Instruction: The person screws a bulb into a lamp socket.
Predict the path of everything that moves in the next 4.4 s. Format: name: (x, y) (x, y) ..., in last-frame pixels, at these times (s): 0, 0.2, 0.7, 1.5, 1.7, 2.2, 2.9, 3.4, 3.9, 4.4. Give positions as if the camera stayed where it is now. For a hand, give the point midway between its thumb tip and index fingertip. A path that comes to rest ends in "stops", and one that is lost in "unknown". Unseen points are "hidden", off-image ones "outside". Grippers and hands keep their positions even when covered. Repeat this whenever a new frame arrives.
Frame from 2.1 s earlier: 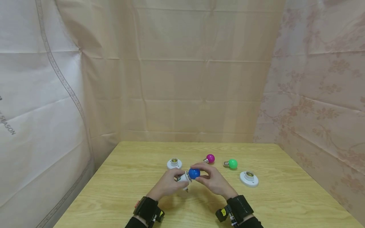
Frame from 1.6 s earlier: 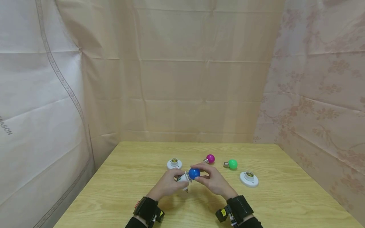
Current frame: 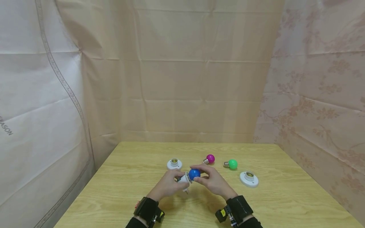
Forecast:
right hand: (192, 172) (192, 174) (193, 175) (192, 173) (192, 172) (196, 179) (194, 178) (193, 176) (192, 173) (195, 178)

